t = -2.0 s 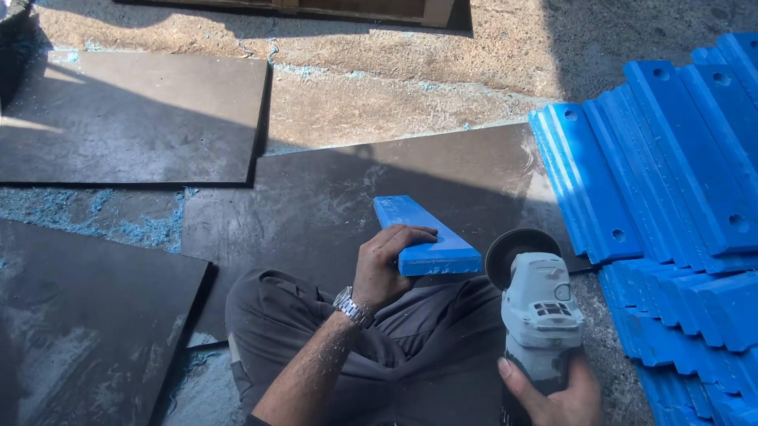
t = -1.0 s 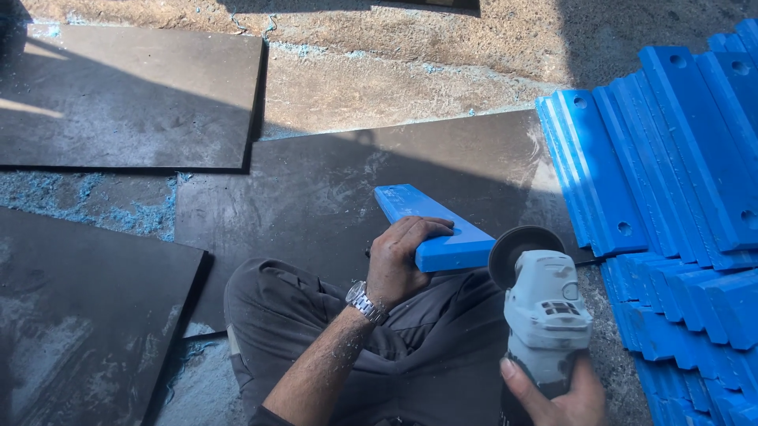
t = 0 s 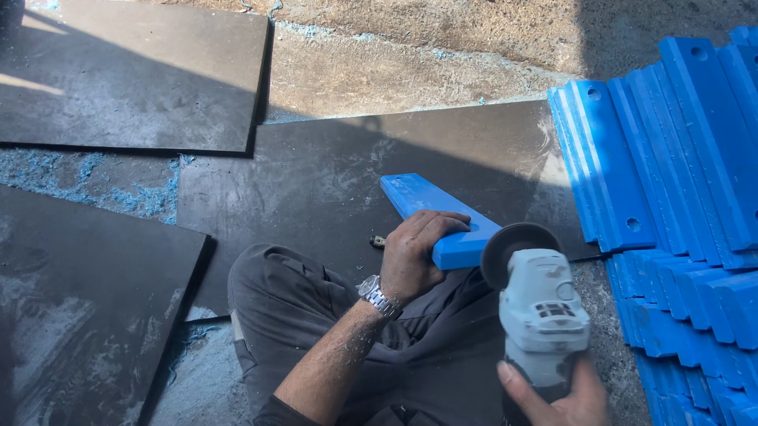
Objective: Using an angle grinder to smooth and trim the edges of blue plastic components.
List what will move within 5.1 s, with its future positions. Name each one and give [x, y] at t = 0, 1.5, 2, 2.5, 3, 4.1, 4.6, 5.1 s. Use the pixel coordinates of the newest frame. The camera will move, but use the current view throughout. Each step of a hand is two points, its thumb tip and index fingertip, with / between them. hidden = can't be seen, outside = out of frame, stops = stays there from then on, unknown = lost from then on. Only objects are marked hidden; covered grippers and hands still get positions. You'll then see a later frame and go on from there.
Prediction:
angle grinder: [541, 319] [559, 366] [620, 357] [589, 280] [551, 218] [499, 211] [458, 216] [568, 211]
blue plastic plank with two holes: [441, 215] [458, 233] [464, 192] [402, 198] [417, 200] [422, 195] stops
left hand: [466, 254]/[463, 232] [481, 286]/[472, 258] [431, 196]/[429, 170] [421, 203]/[424, 187] [407, 210]/[412, 192] [370, 208]/[366, 199] [369, 207]/[366, 198] [376, 205]/[373, 195]
right hand: [503, 375]/[543, 322] [549, 419]/[582, 371] [602, 384]/[604, 355] [569, 291]/[579, 279] [532, 227]/[548, 222] [485, 218]/[507, 211] [453, 225]/[475, 210] [547, 206]/[566, 206]

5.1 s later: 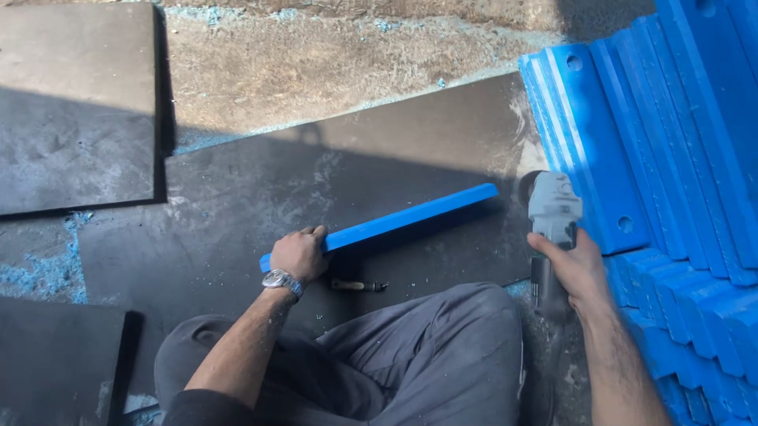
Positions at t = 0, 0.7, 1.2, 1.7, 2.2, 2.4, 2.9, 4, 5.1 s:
angle grinder: [552, 237] [453, 247] [442, 256] [370, 279] [384, 284] [363, 295] [521, 227] [489, 244] [558, 291]
blue plastic plank with two holes: [381, 226] [434, 205] [434, 204] [437, 206] [434, 209] [435, 210] [434, 209] [399, 222] [383, 239]
left hand: [327, 249]/[322, 236] [334, 256]/[333, 236] [333, 258]/[334, 234] [335, 261]/[332, 237] [334, 263]/[335, 238] [338, 263]/[336, 238] [344, 257]/[339, 232] [308, 265]/[311, 247] [327, 285]/[331, 223]
right hand: [528, 236]/[549, 224] [434, 264]/[456, 243] [420, 272]/[445, 253] [359, 304]/[379, 266] [367, 307]/[385, 278] [347, 313]/[376, 277] [497, 229]/[506, 226] [473, 243]/[486, 236] [587, 332]/[541, 283]

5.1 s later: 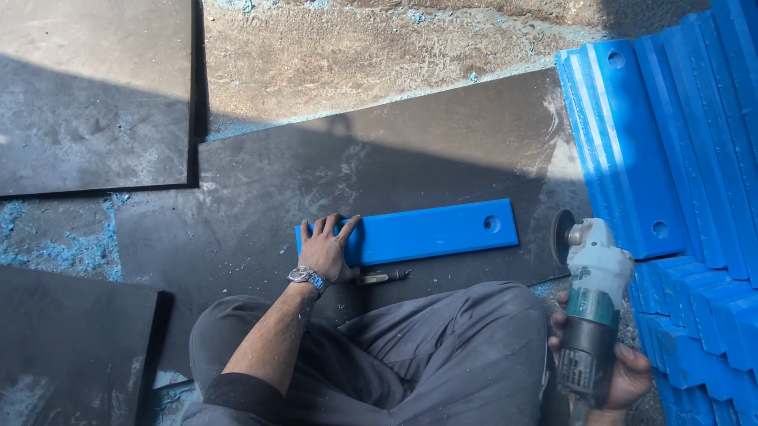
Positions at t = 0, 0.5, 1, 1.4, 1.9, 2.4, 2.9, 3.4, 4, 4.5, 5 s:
angle grinder: [590, 302] [589, 259] [581, 260] [576, 262] [577, 255] stops
blue plastic plank with two holes: [407, 234] [402, 229] [404, 229] [399, 229] [393, 234] [372, 237] [352, 243] [352, 245] [346, 243] [359, 243] [415, 223]
small hand deburring tool: [383, 278] [383, 278] [383, 278] [383, 278] [383, 278] [379, 282] [467, 228] [460, 221] [471, 220] [480, 219] [418, 238]
left hand: [349, 276]/[357, 215] [353, 273]/[351, 211] [353, 273]/[350, 211] [350, 272]/[348, 210] [347, 272]/[344, 214] [350, 270]/[350, 214] [372, 268]/[368, 212] [371, 272]/[366, 214] [374, 273]/[366, 212] [362, 267]/[372, 211] [353, 268]/[346, 211]
right hand: [619, 348]/[571, 292] [570, 311]/[608, 265] [559, 300]/[578, 265] [557, 303]/[578, 272] [532, 285]/[544, 273] [387, 265]/[382, 285] [460, 234]/[465, 222] [457, 225]/[465, 220] [431, 226]/[438, 219] [484, 226]/[486, 224] [413, 242]/[415, 228]

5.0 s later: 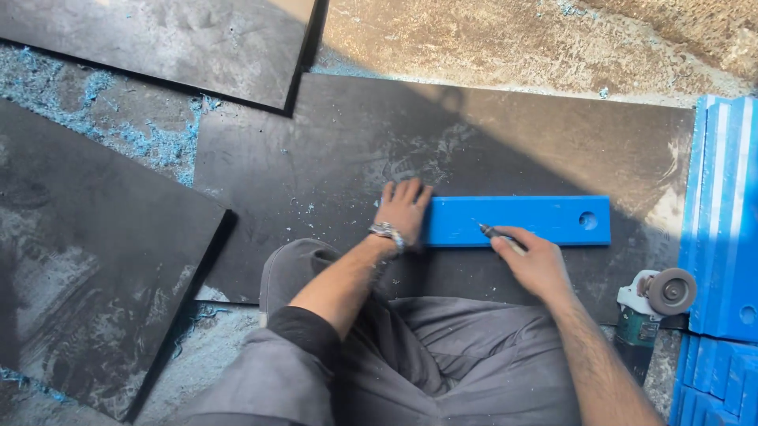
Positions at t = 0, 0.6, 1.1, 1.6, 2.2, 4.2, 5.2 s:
blue plastic plank with two holes: [497, 221] [492, 216] [496, 220] [484, 216] [412, 170] outside outside
small hand deburring tool: [503, 239] [424, 210] [453, 240] [482, 270] [466, 279] [474, 259] outside
left hand: [417, 244]/[429, 186] [389, 249]/[389, 190] [388, 242]/[390, 191] [416, 247]/[432, 185] [370, 223]/[347, 158] [425, 286]/[419, 275] outside/[551, 420]
right hand: [496, 240]/[500, 228] [424, 219]/[428, 216] [406, 219]/[414, 218] [484, 263]/[474, 262] [467, 271]/[462, 271] [456, 240]/[443, 242] outside

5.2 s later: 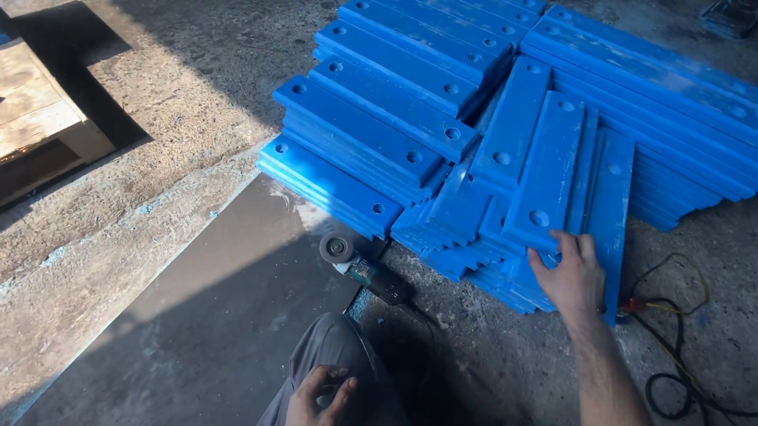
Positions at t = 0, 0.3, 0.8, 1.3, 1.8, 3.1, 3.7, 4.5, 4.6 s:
angle grinder: [361, 269] [361, 269] [361, 269] [361, 269] [361, 269] [360, 276] [370, 287] [358, 363] [347, 367]
blue plastic plank with two holes: [551, 163] [557, 160] [471, 327] [193, 422] outside [123, 389] [125, 389] [119, 408] [123, 410]
small hand deburring tool: [596, 284] [601, 278] [461, 366] outside outside hidden hidden outside outside
left hand: [352, 383]/[345, 371] [361, 382]/[353, 377] [413, 336]/[448, 351] outside outside outside/[169, 409] [193, 425]/[167, 400] [199, 416]/[170, 400] [195, 415]/[168, 398]
right hand: [532, 253]/[554, 236] [526, 248]/[544, 220] outside/[425, 401] outside outside [356, 301]/[373, 272] [366, 307]/[369, 296] outside/[348, 375] outside/[340, 383]

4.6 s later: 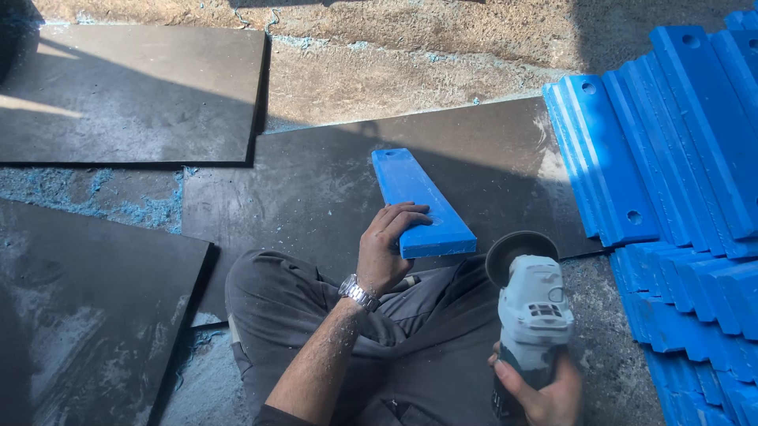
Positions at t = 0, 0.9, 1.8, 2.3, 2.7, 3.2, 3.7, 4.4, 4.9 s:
angle grinder: [529, 322] [469, 304] [492, 305] [537, 310] [479, 332] [512, 320] [566, 341] [551, 291] [552, 235]
blue plastic plank with two holes: [418, 201] [417, 200] [414, 198] [417, 198] [419, 202] [417, 203] [422, 168] [404, 203] [420, 209]
left hand: [424, 245]/[427, 219] [427, 239]/[426, 212] [430, 232]/[425, 206] [426, 231]/[426, 207] [435, 244]/[426, 213] [435, 249]/[426, 217] [411, 179]/[424, 152] [340, 206]/[321, 188] [342, 222]/[331, 207]
right hand: [505, 367]/[523, 328] [452, 352]/[477, 313] [464, 354]/[484, 321] [503, 355]/[517, 326] [475, 392]/[492, 336] [498, 382]/[508, 336] [555, 376]/[565, 343] [531, 320]/[544, 300] [538, 250]/[559, 229]

